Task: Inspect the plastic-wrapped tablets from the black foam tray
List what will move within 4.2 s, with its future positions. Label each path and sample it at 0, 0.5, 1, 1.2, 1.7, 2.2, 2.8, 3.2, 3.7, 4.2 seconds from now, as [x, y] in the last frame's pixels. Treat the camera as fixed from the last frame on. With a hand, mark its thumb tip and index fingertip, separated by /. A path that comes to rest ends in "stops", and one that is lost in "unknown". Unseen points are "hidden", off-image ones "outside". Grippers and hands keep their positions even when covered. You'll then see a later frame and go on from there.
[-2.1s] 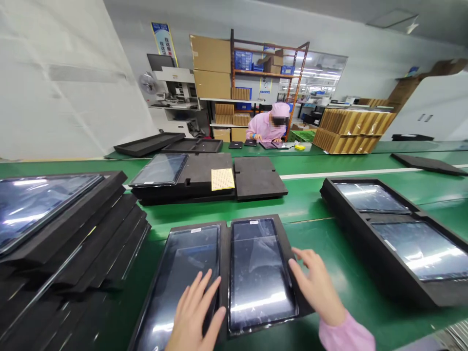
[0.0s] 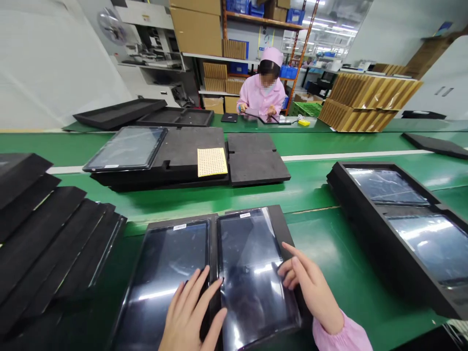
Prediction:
plastic-wrapped black tablet: [254, 277] [254, 277] [254, 277] [254, 277] [252, 275] [250, 280] [181, 294] [171, 302] [187, 282] [215, 263]
plastic-wrapped black tablet: [167, 285] [167, 285] [167, 285] [167, 285] [177, 290] [173, 291] [171, 305] [161, 313] [179, 292] [210, 268]
clear plastic film: [254, 275] [242, 280] [227, 286] [257, 272] [252, 273] [250, 278] hidden hidden hidden hidden
left hand: [217, 306]/[219, 274] [223, 302]/[210, 267] [220, 300]/[210, 268] [222, 298]/[209, 268] [165, 303]/[140, 282] [148, 303]/[134, 284] [120, 311]/[138, 287] [121, 318]/[133, 286] [130, 324]/[153, 261] [179, 266]/[187, 242]

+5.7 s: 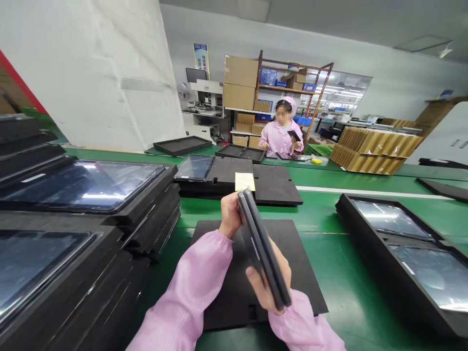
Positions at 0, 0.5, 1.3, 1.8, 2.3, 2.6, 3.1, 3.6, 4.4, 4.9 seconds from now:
plastic-wrapped black tablet: [265, 248] [270, 252] [270, 239] [286, 236] [288, 235] [288, 233] [287, 228] stops
plastic-wrapped black tablet: [258, 250] [263, 252] [262, 239] [274, 235] [274, 234] [275, 232] [275, 226] stops
left hand: [233, 196]/[242, 209] [253, 192]/[263, 208] [254, 187]/[260, 204] [267, 187]/[261, 205] [267, 188]/[263, 205] [269, 187]/[263, 204] [267, 183]/[261, 201] [268, 184]/[263, 203] stops
right hand: [245, 269]/[252, 235] [271, 247]/[271, 222] [278, 225]/[284, 242] [292, 229]/[295, 241] [292, 233]/[287, 220] [294, 230]/[279, 212] [295, 225]/[279, 206] [294, 237]/[281, 209] [292, 234]/[274, 210] [295, 227]/[277, 210]

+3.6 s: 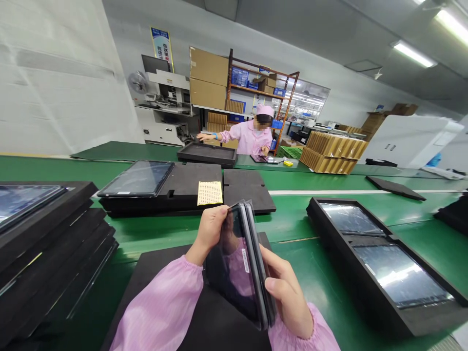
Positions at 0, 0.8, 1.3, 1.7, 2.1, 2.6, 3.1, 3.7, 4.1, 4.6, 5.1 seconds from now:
plastic-wrapped black tablet: [256, 263] [254, 263] [257, 264] [260, 266] [258, 265] [260, 266] [260, 264] [264, 267] [265, 274] [253, 295] [258, 301]
plastic-wrapped black tablet: [238, 263] [236, 264] [238, 263] [241, 265] [238, 264] [241, 266] [240, 263] [241, 265] [242, 271] [235, 293] [238, 300]
left hand: [229, 205]/[227, 225] [226, 206]/[226, 226] [228, 207]/[229, 225] [233, 209]/[229, 228] [229, 208]/[229, 225] [233, 209]/[226, 229] [230, 208]/[229, 226] [235, 209]/[234, 228] [239, 209]/[233, 229] [229, 218]/[231, 236] [231, 221]/[235, 238]
right hand: [260, 281]/[245, 240] [257, 281]/[236, 241] [261, 272]/[240, 241] [269, 275]/[243, 244] [265, 273]/[240, 243] [266, 281]/[244, 242] [262, 273]/[242, 239] [263, 281]/[242, 260] [269, 271]/[248, 260] [257, 296]/[236, 263] [264, 301]/[237, 270]

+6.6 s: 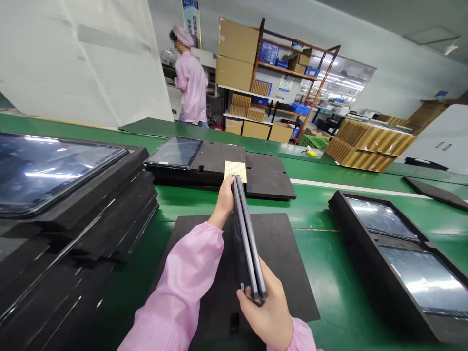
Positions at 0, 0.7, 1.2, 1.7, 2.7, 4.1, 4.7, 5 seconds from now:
plastic-wrapped black tablet: [251, 241] [262, 249] [269, 250] [270, 255] [273, 273] [275, 278] [269, 279] [269, 281]
plastic-wrapped black tablet: [244, 243] [252, 251] [256, 252] [257, 256] [260, 272] [261, 277] [259, 278] [259, 280]
left hand: [231, 175]/[236, 185] [242, 180]/[247, 185] [247, 182]/[253, 185] [250, 184]/[255, 186] [259, 191]/[264, 193] [264, 199]/[269, 201] stops
right hand: [242, 293]/[245, 248] [248, 293]/[261, 260] unknown

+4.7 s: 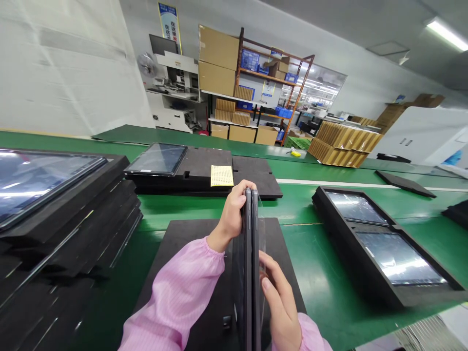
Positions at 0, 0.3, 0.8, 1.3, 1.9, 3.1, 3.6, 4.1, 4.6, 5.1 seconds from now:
plastic-wrapped black tablet: [254, 270] [254, 271] [259, 276] [257, 266] [276, 266] [238, 233] [248, 205] [233, 235] [226, 240] [234, 235]
plastic-wrapped black tablet: [245, 270] [244, 271] [248, 276] [244, 267] [264, 266] [227, 237] [238, 215] [224, 239] [217, 241] [224, 237]
left hand: [245, 196]/[252, 198] [246, 196]/[253, 198] [250, 203]/[257, 204] [247, 208]/[253, 203] [282, 236]/[276, 217] [218, 168]/[228, 191] [229, 167]/[242, 184] [220, 166]/[228, 191] [219, 167]/[224, 196] [219, 165]/[227, 195]
right hand: [264, 275]/[255, 255] [265, 277]/[258, 257] [262, 253]/[261, 223] [259, 230]/[256, 203] [273, 232]/[274, 221] [240, 259]/[239, 228] unknown

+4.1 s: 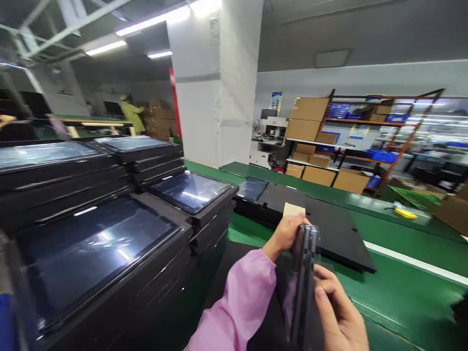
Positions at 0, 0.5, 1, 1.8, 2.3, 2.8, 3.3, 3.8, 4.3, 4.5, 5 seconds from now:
plastic-wrapped black tablet: [308, 288] [300, 288] [310, 287] [322, 286] [322, 285] [324, 284] [339, 291] [348, 297] [346, 293] [343, 291] [346, 316]
plastic-wrapped black tablet: [297, 286] [291, 284] [300, 283] [308, 282] [309, 280] [309, 279] [319, 284] [324, 288] [323, 285] [322, 284] [325, 306]
left hand: [306, 210]/[306, 235] [306, 211]/[302, 239] [306, 209]/[305, 239] [312, 208]/[312, 238] [312, 208]/[311, 235] [312, 206]/[309, 235] [325, 213]/[328, 238] [326, 219]/[332, 244] [323, 218]/[330, 243] [321, 218]/[328, 242] [325, 230]/[326, 258]
right hand: [314, 285]/[313, 301] [319, 281]/[311, 303] [328, 277]/[322, 302] [333, 278]/[329, 306] [333, 276]/[330, 302] [335, 278]/[332, 302] [347, 282]/[351, 308] [357, 287]/[365, 315] [344, 304]/[335, 279] [345, 305]/[331, 276] [336, 339]/[326, 297]

